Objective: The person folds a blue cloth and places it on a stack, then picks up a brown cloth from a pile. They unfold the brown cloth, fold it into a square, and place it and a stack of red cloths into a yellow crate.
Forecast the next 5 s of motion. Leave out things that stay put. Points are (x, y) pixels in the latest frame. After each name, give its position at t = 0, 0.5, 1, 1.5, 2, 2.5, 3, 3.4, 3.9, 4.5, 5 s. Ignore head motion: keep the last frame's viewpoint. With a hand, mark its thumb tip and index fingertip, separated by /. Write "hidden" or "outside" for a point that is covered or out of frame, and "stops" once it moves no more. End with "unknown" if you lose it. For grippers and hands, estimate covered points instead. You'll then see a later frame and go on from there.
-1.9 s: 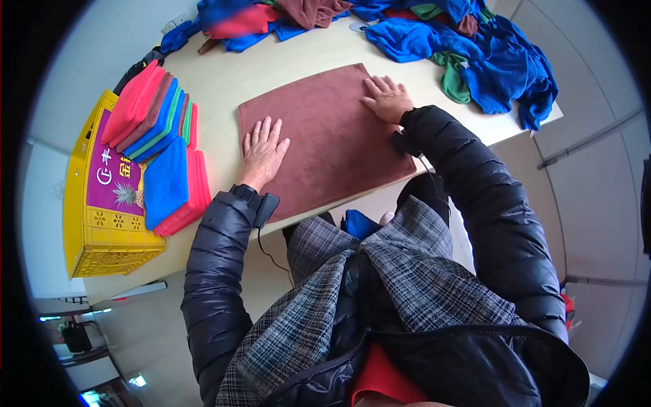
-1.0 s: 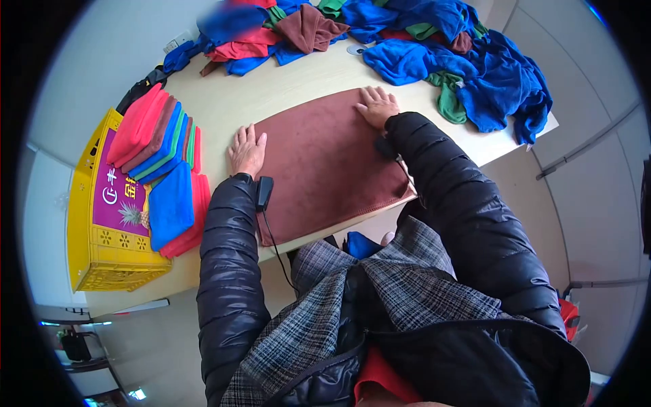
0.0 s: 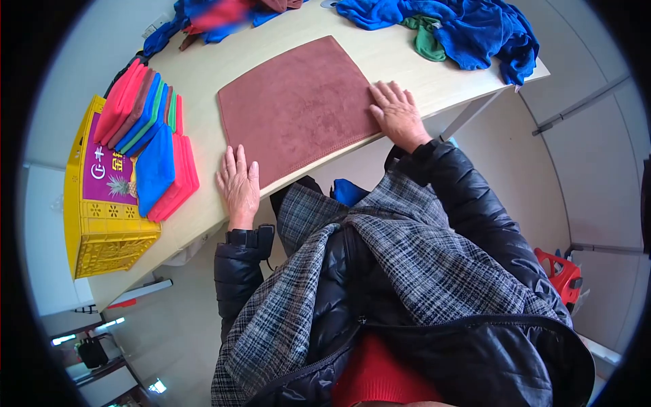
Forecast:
brown cloth: (300, 110) (295, 120) (289, 113) stops
left hand: (254, 165)/(238, 146) (263, 200)/(258, 180) (227, 170)/(223, 165) (225, 120)/(225, 123) (227, 138)/(222, 150) (245, 137)/(233, 130) (308, 155)/(295, 124) (306, 155)/(296, 126) (265, 169)/(245, 146) (291, 161)/(276, 132) (278, 144)/(263, 122)
right hand: (372, 107)/(373, 85) (375, 142)/(359, 117) (367, 98)/(357, 94) (332, 63)/(339, 66) (348, 81)/(356, 81) (353, 80)/(356, 69) (313, 156)/(307, 119) (306, 159)/(301, 124) (341, 129)/(340, 97) (325, 151)/(322, 118) (301, 148)/(294, 114)

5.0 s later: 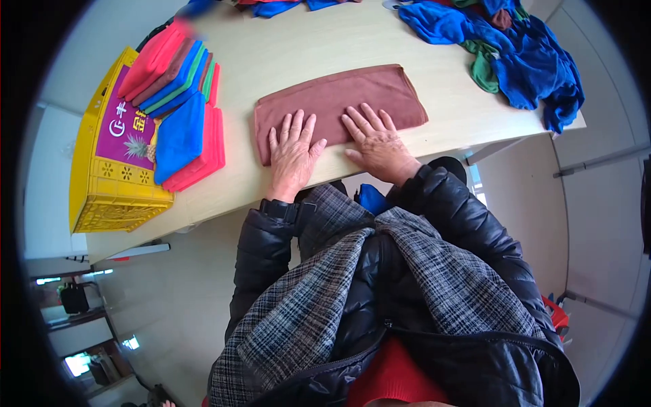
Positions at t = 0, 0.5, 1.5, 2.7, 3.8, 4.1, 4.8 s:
brown cloth: (338, 108) (340, 108) (337, 109) (359, 102) (375, 101) (374, 97) (359, 104)
left hand: (323, 141)/(311, 115) (299, 133)/(288, 111) (279, 120)/(258, 126) (352, 68)/(349, 65) (354, 116)/(346, 93) (357, 120)/(348, 90) (351, 91)/(340, 73)
right hand: (346, 151)/(346, 115) (360, 121)/(367, 93) (350, 103)/(356, 77) (346, 159)/(344, 125) (355, 174)/(355, 146) (344, 109)/(346, 83) (359, 94)/(368, 71)

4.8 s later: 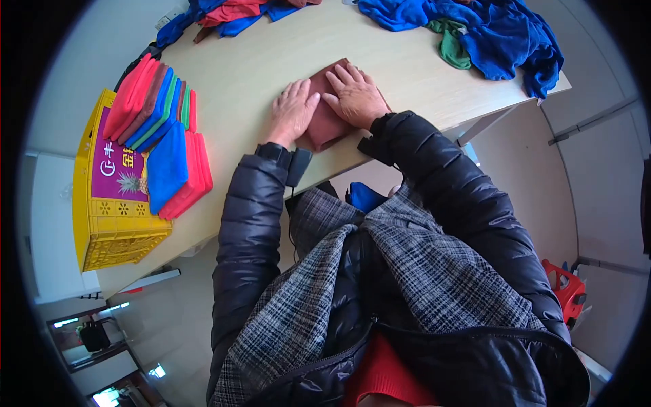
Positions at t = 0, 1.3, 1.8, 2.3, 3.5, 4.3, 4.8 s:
brown cloth: (328, 106) (331, 101) (325, 118) (322, 125) (320, 124) (323, 123) (323, 129)
left hand: (318, 95)/(306, 79) (324, 135)/(324, 112) (287, 110)/(284, 94) (287, 149)/(278, 137) (331, 134)/(307, 109) (331, 138)/(306, 113) (331, 143)/(308, 118)
right hand: (324, 96)/(331, 72) (327, 95)/(332, 73) (321, 113)/(313, 89) (326, 121)/(330, 92) (319, 131)/(320, 101) (322, 122)/(323, 94) (325, 126)/(326, 100)

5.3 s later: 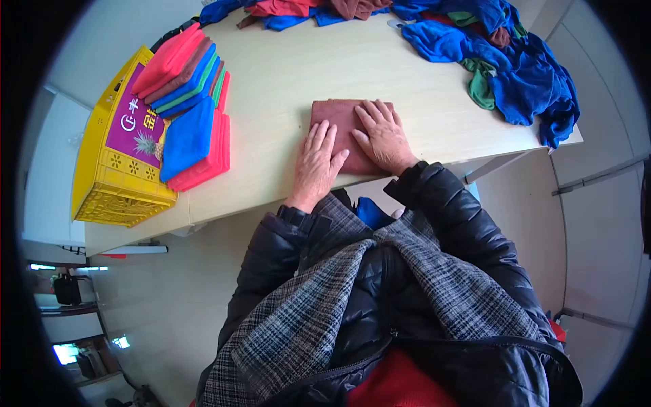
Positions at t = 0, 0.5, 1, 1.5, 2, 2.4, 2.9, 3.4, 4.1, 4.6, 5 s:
brown cloth: (351, 135) (352, 133) (350, 138) (350, 136) (344, 134) (345, 131) (344, 132) (336, 138) (249, 188) (185, 129) (184, 132)
left hand: (347, 153)/(333, 125) (353, 160)/(337, 130) (352, 167)/(336, 136) (354, 172)/(344, 140) (294, 143)/(299, 121) (340, 143)/(326, 116) (338, 152)/(323, 123) (301, 173)/(292, 168) (219, 188)/(224, 178) (164, 145)/(173, 139) (180, 160)/(196, 159)
right hand: (355, 131)/(360, 106) (340, 138)/(342, 109) (346, 139)/(343, 114) (337, 128)/(336, 104) (362, 144)/(370, 116) (340, 130)/(337, 107) (343, 129)/(345, 103) (352, 130)/(356, 103) (345, 156)/(342, 135) (351, 157)/(346, 138) (355, 151)/(350, 141)

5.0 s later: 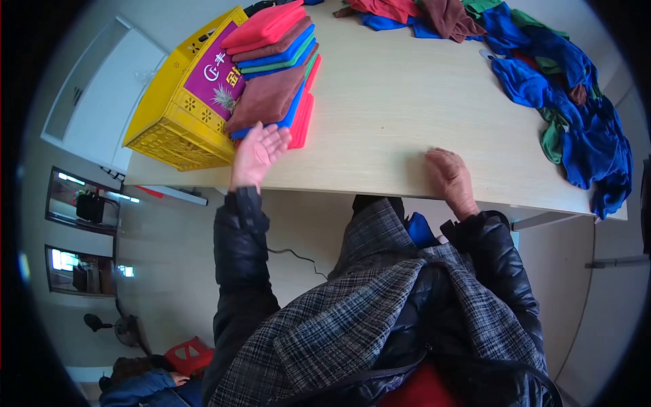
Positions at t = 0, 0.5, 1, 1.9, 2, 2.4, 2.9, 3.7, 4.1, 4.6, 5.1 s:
brown cloth: (449, 17) (449, 17) (449, 17) (455, 18) (455, 18) (488, 74) (438, 126) (432, 129) (445, 148) (455, 148) (471, 137)
left hand: (260, 123)/(276, 127) (393, 169)/(394, 175) (438, 107)/(435, 113) (441, 33)/(438, 32) (442, 33)/(439, 33) (458, 121)/(454, 117) (377, 190)/(369, 186) (415, 74)/(417, 70) (444, 103)/(457, 95) (465, 101)/(461, 98) (498, 156)/(499, 150)

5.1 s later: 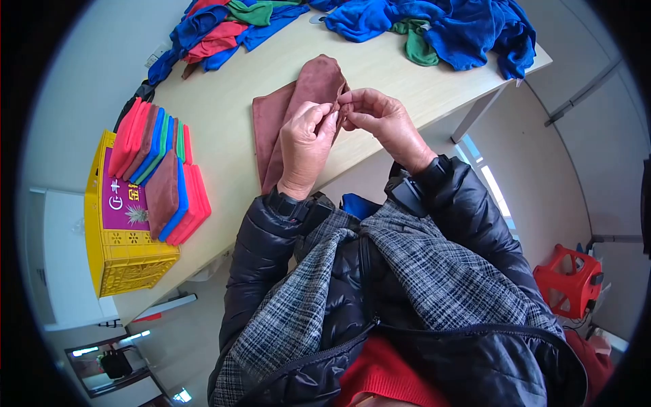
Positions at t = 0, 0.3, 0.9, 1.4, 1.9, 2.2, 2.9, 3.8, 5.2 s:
brown cloth: (300, 117) (301, 117) (267, 139) (256, 149) (202, 123) (229, 123) (279, 122) (279, 143) (239, 92)
left hand: (334, 113)/(331, 107) (336, 116)/(335, 110) (319, 131)/(315, 134) (231, 221)/(229, 223) (105, 170)/(109, 156) (104, 136)/(111, 124) (229, 188)/(234, 182) (326, 191)/(321, 181) (140, 99)/(141, 97)
right hand: (346, 114)/(338, 101) (344, 113)/(342, 104) (334, 123)/(324, 119) (314, 80)/(308, 79) outside outside (350, 132)/(342, 130) (332, 191)/(324, 181) outside

